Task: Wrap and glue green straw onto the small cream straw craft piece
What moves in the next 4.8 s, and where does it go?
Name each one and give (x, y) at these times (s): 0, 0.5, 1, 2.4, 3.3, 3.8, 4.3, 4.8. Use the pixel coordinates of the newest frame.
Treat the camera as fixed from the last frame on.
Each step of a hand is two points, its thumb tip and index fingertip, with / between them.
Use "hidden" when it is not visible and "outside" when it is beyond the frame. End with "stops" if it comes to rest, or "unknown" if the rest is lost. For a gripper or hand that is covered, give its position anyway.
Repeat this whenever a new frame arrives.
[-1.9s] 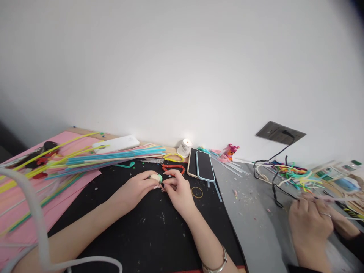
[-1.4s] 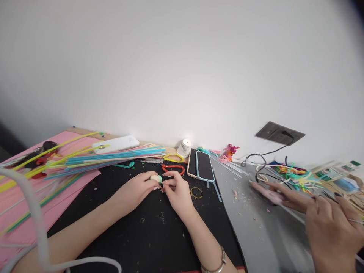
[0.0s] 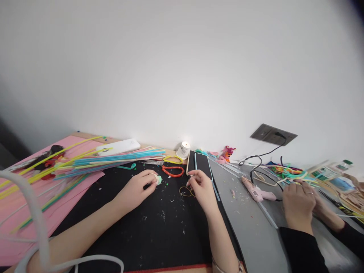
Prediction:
small cream and green straw craft piece: (157, 180) (158, 180) (158, 180) (159, 177) (161, 173) (163, 175) (165, 180) (164, 181)
pink hot glue gun with glue stick: (255, 192) (255, 192) (255, 192) (237, 189) (206, 161) (178, 161) stops
left hand: (157, 181)/(155, 189) (158, 181)/(158, 190) (158, 182)/(157, 190) (158, 182)/(161, 186) (158, 181)/(166, 182) (167, 208)/(170, 183) (165, 212)/(171, 188) (165, 213)/(170, 190)
right hand: (191, 179)/(189, 175) (253, 204)/(252, 196) (261, 212)/(261, 207) (247, 201)/(247, 191) (212, 180)/(213, 165) (186, 176)/(181, 160) (188, 178)/(185, 162) (186, 180)/(185, 163)

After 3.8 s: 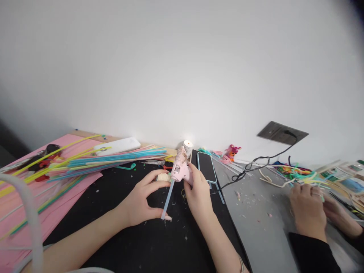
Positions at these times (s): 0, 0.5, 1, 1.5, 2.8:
small cream and green straw craft piece: (164, 177) (166, 183) (165, 184) (161, 177) (164, 192)
pink hot glue gun with glue stick: (181, 167) (183, 169) (184, 168) (193, 171) (178, 183)
left hand: (169, 214)/(172, 186) (166, 218)/(173, 192) (166, 220)/(172, 194) (159, 184)/(167, 185) (165, 197)/(167, 191)
right hand: (189, 179)/(184, 161) (191, 181)/(188, 164) (189, 183)/(188, 164) (191, 183)/(188, 168) (174, 190)/(177, 181)

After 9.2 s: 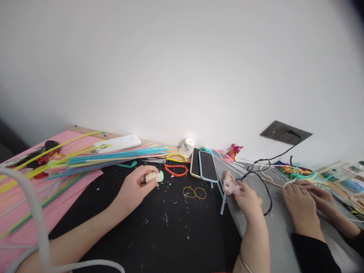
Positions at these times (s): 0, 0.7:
right hand: (240, 194)/(237, 184) (165, 188)/(162, 178)

